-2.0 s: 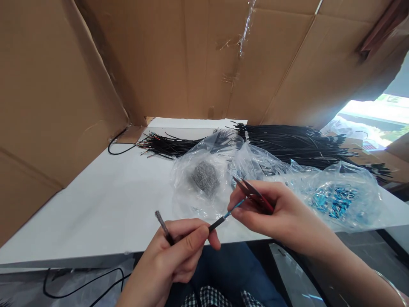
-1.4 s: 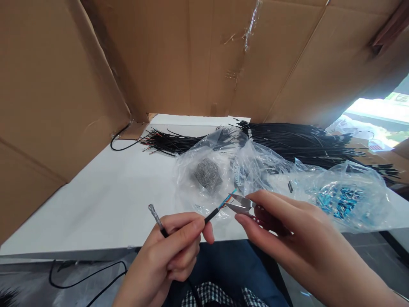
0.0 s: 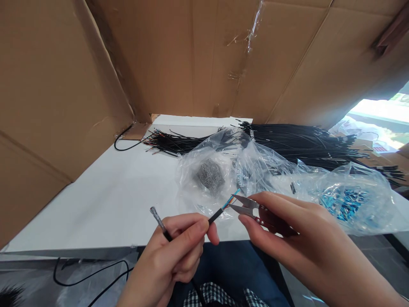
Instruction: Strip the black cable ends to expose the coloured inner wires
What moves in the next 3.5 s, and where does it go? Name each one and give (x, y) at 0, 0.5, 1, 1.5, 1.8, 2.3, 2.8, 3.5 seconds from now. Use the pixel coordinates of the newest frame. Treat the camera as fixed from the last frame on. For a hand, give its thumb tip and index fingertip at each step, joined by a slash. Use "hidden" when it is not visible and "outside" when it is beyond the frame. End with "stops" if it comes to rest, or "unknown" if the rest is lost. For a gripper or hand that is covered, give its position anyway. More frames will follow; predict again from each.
black cable with stripped ends: (214, 217) (214, 218) (214, 216) (213, 216) (217, 220) (218, 210) (218, 218) (234, 222)
red-handled thread snips: (258, 212) (258, 212) (256, 211) (250, 210) (255, 206) (257, 193) (249, 250) (275, 217)
left hand: (208, 214)/(216, 242) (211, 216)/(217, 243) (209, 217)/(218, 243) (212, 221)/(219, 252) (212, 221)/(218, 251) (210, 210)/(217, 238) (256, 246)/(235, 216) (242, 205)/(251, 234)
right hand: (245, 222)/(260, 235) (244, 221)/(261, 235) (242, 221)/(259, 236) (232, 218)/(249, 230) (236, 213)/(253, 223) (235, 192)/(244, 204) (227, 251)/(232, 253) (259, 218)/(265, 237)

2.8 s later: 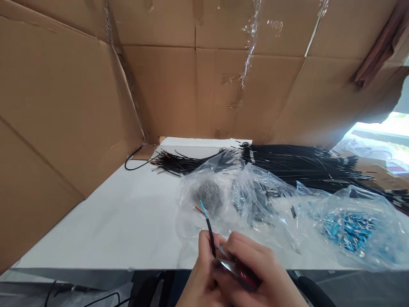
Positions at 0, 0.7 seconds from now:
black cable with stripped ends: (212, 239) (225, 243)
red-handled thread snips: (238, 271) (264, 240)
left hand: (243, 267)/(229, 238) (233, 226)/(241, 256)
right hand: (218, 271)/(222, 273) (247, 239)/(256, 260)

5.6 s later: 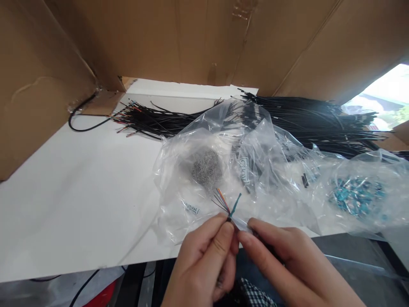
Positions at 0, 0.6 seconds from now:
black cable with stripped ends: (229, 221) (220, 230)
red-handled thread snips: (249, 229) (272, 206)
left hand: (233, 219)/(237, 260) (220, 230)/(217, 279)
right hand: (245, 236)/(249, 281) (251, 217)/(250, 225)

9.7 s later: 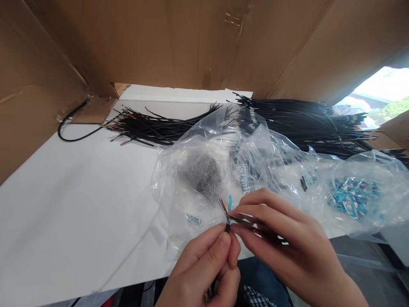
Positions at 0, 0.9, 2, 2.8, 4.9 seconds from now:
black cable with stripped ends: (228, 229) (249, 272) outside (269, 300) hidden
red-handled thread snips: (254, 226) (270, 252) outside outside hidden
left hand: (229, 228)/(229, 271) (255, 274)/outside outside (279, 306)/outside unknown
right hand: (239, 232)/(230, 224) (256, 267)/(254, 259) outside (314, 300)/(287, 294) unknown

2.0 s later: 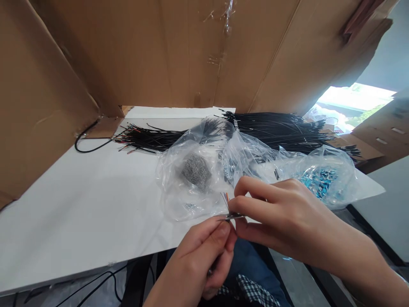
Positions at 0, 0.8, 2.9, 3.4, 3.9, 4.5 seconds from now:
black cable with stripped ends: (228, 222) (223, 212) hidden hidden (218, 223) (213, 218)
red-handled thread snips: (239, 217) (258, 209) (259, 197) (255, 194) (248, 194) (247, 193)
left hand: (230, 224)/(227, 259) (227, 212)/(226, 241) unknown
right hand: (234, 220)/(241, 220) (246, 209)/(230, 204) (229, 230)/(223, 216) (227, 228)/(231, 218) (219, 218)/(235, 216) (215, 208)/(228, 214)

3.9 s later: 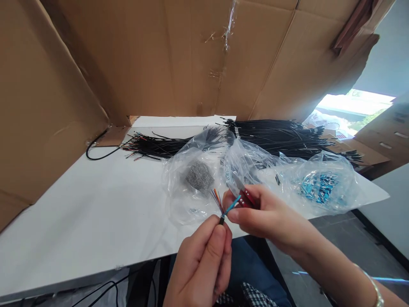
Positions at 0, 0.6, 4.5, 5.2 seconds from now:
black cable with stripped ends: (221, 221) (217, 217) (236, 165) (221, 196)
red-handled thread snips: (247, 195) (246, 194) (291, 110) (246, 182)
left hand: (224, 221)/(224, 261) (218, 219)/(229, 248) (253, 164)/(245, 173) (227, 191)/(229, 216)
right hand: (222, 216)/(236, 216) (218, 208)/(229, 214) (276, 124)/(277, 127) (225, 188)/(223, 189)

